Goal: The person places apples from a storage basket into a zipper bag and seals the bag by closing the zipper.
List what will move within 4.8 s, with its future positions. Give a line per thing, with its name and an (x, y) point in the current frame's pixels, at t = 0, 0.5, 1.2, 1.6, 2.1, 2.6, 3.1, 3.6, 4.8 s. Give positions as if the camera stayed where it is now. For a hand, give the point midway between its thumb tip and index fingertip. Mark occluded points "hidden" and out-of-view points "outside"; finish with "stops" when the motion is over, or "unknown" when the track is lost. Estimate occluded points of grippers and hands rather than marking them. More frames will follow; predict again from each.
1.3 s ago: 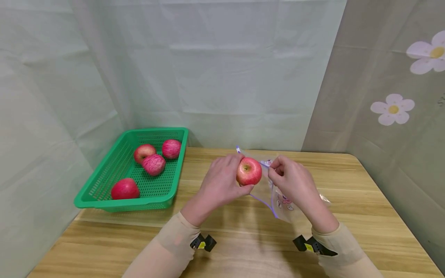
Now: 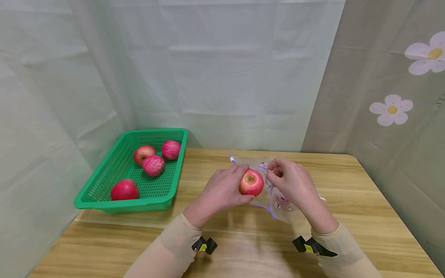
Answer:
red apple: (251, 183) (251, 184) (260, 190) (260, 189) (256, 188) (261, 187) (274, 179) stops
left hand: (244, 185) (243, 186) (245, 184) (244, 182) (243, 185) (246, 195) (258, 185) (253, 187) (229, 184)
right hand: (263, 173) (263, 173) (262, 174) (264, 171) (266, 170) (268, 169) (270, 167) stops

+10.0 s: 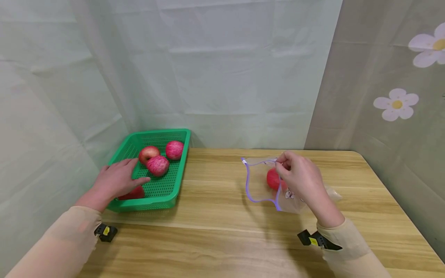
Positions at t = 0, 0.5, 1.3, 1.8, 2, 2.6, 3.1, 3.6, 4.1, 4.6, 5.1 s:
red apple: (131, 192) (131, 192) (132, 188) (133, 190) (135, 188) (140, 184) stops
left hand: (133, 170) (131, 176) (128, 184) (125, 185) unknown

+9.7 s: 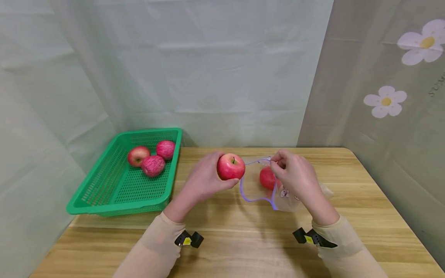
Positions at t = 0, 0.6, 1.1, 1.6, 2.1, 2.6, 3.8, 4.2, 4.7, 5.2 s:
red apple: hidden (246, 174) (254, 178) (260, 181) (265, 184) (269, 186) (280, 193) stops

